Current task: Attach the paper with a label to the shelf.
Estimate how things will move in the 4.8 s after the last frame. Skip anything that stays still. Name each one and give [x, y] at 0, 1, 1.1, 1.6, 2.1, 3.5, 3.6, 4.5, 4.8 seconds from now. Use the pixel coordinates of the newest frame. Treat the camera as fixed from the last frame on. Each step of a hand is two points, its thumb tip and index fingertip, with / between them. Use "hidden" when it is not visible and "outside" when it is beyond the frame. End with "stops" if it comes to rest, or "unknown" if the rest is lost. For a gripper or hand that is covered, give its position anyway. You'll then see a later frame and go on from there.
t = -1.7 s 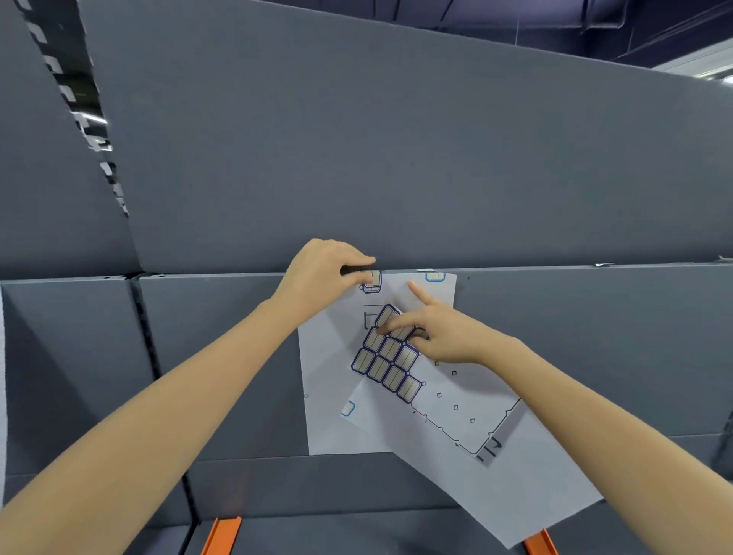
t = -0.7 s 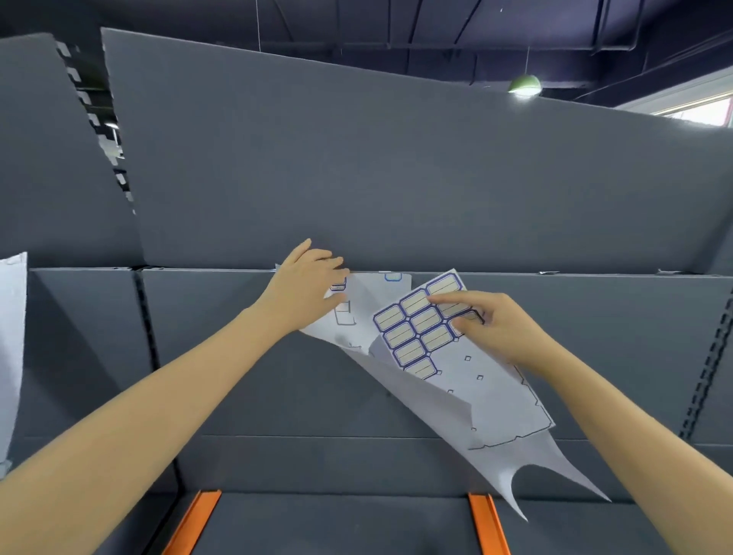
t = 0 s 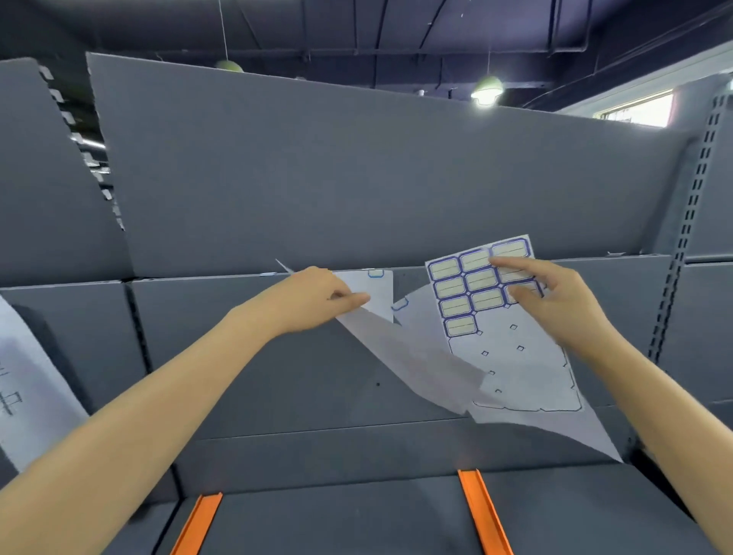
sheet of blue-bordered labels: [504, 326] [590, 387] [573, 377] [476, 355] [457, 354] outside outside [658, 342] [648, 342]
white paper sign reading 异常: [521, 418] [624, 538] [655, 553] [534, 480] [512, 469] outside outside [729, 440] [697, 431]
small blue-bordered sticker: [460, 326] [530, 369] [517, 365] [434, 351] hidden outside outside [623, 318] [606, 323]
left hand: [365, 292]/[337, 314] [328, 269]/[316, 274] [332, 264]/[322, 271] [324, 273]/[329, 274] [316, 271]/[326, 272] [726, 335]/[696, 328] [712, 326]/[699, 322] [641, 324]/[607, 324] [617, 326]/[598, 321]
right hand: [514, 285]/[486, 259] [613, 343]/[570, 300] [586, 335]/[551, 299] [477, 315]/[447, 285] [450, 315]/[423, 288] outside outside [673, 299]/[682, 263] [648, 320]/[610, 303]

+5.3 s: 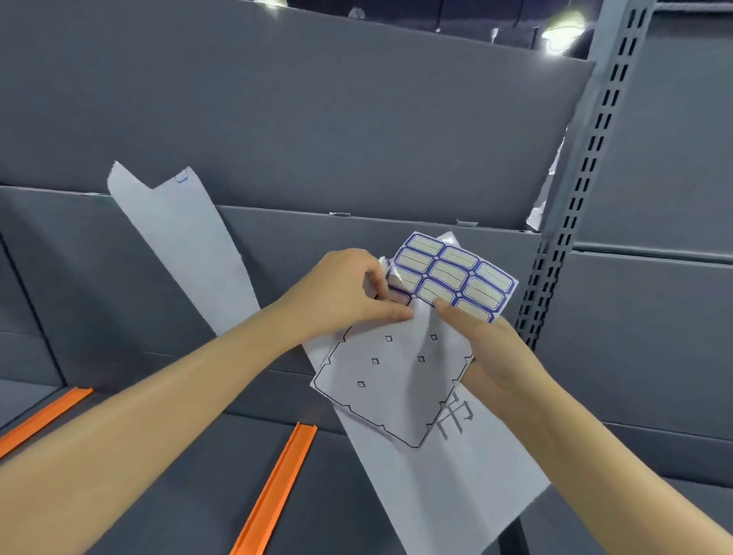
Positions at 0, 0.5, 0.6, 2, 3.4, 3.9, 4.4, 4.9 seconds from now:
sheet of blue-bordered labels: [412, 338] [418, 368] [418, 362] [470, 353] [435, 276] [443, 277] [441, 284] [436, 280]
white paper sign reading 异常: [441, 446] [468, 470] [468, 467] [410, 431] [396, 386] [409, 380] [392, 410] [384, 422]
small blue-bordered sticker: [396, 298] [403, 324] [402, 322] [392, 305] [369, 282] [390, 279] stops
left hand: [414, 311]/[387, 301] [410, 335]/[393, 326] [409, 328]/[396, 328] [380, 297]/[382, 312] [354, 275]/[375, 279] [379, 260]/[382, 279] [392, 286]/[394, 282] [400, 290]/[406, 219]
right hand: [433, 301]/[420, 280] [442, 329]/[429, 313] [440, 326]/[427, 302] [477, 302]/[480, 271] [432, 306]/[452, 341] [440, 307]/[437, 330] [435, 311]/[423, 300] [437, 309]/[425, 302]

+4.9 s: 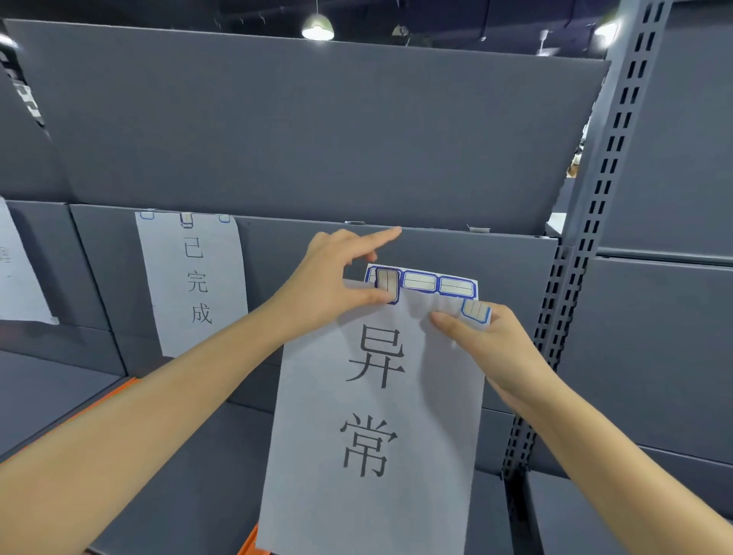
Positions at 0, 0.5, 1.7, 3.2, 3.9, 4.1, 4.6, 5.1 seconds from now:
sheet of blue-bordered labels: [429, 284] [562, 294] [480, 322] [484, 321] [484, 322] [483, 322] [492, 332] [506, 330]
white paper sign reading 异常: [373, 418] [396, 368] [437, 314] stops
small blue-bordered sticker: [387, 285] [401, 259] [451, 233] [451, 235] stops
left hand: [395, 292]/[400, 225] [406, 262]/[414, 250] [451, 234]/[463, 219] [444, 235]/[450, 230] [445, 233]/[433, 244] [449, 233]/[437, 246] [456, 237]/[455, 236] [452, 232]/[446, 238]
right hand: [431, 311]/[418, 304] [570, 282]/[624, 206] [467, 297]/[471, 306] [472, 293]/[485, 304] [471, 293]/[479, 301] [470, 290]/[486, 304] [476, 284]/[498, 307] [492, 282]/[484, 280]

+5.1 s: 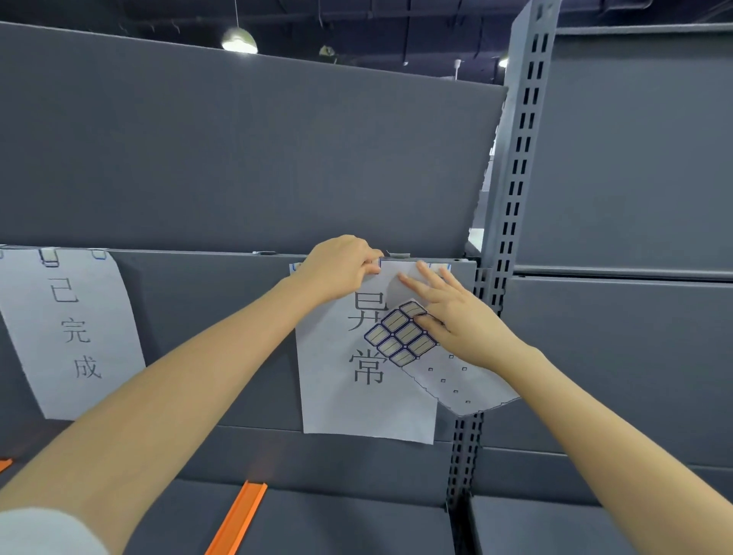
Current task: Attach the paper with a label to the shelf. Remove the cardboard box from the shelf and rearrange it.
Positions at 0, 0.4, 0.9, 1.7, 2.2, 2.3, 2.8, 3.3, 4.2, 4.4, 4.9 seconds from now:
sheet of blue-bordered labels: [435, 360] [479, 378] [495, 432] outside hidden hidden outside outside outside outside outside
left hand: [373, 258]/[368, 263] [370, 274]/[375, 248] [370, 276]/[373, 256] outside outside unknown
right hand: [417, 310]/[410, 307] [477, 321]/[485, 350] [524, 354]/[497, 351] outside unknown

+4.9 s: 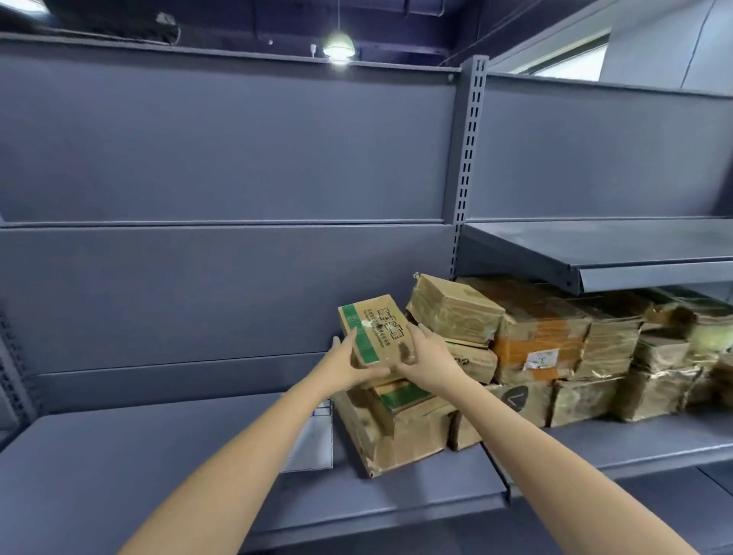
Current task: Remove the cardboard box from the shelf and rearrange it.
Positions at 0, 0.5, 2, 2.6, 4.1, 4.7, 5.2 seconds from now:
small cardboard box with green stripe: [377, 334] [377, 335] outside outside hidden hidden outside
left hand: [391, 368]/[360, 327] [379, 379]/[361, 335] outside outside unknown
right hand: [390, 360]/[405, 321] [385, 368]/[401, 339] outside outside unknown

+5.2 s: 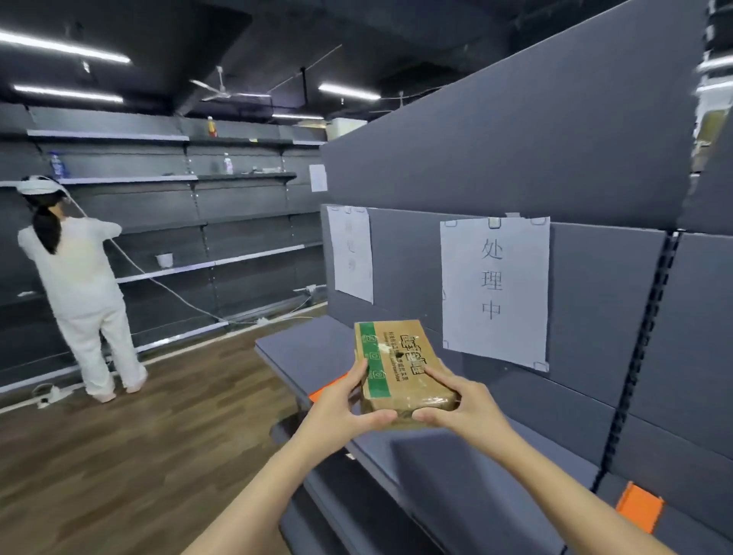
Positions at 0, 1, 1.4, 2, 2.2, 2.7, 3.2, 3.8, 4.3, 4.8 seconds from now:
small cardboard box with green stripe: [401, 368] [508, 416] [519, 437] [523, 437] [520, 434] [516, 420] [522, 434] [509, 445] [533, 419] [542, 431]
left hand: [396, 414]/[372, 351] [471, 392]/[492, 379] [487, 407]/[502, 401] [501, 427]/[540, 406] [511, 446]/[545, 415] [493, 426]/[489, 351] [482, 413]/[498, 379] [475, 406]/[494, 383] [475, 425]/[466, 357] [492, 476]/[485, 375]
right hand: [410, 419]/[418, 363] [486, 471]/[545, 420] [491, 488]/[544, 442] [524, 429]/[544, 392] [505, 428]/[547, 396] [556, 462]/[575, 405] [569, 429]/[692, 386] [597, 426]/[605, 384] [651, 446]/[665, 400] [569, 512]/[637, 435]

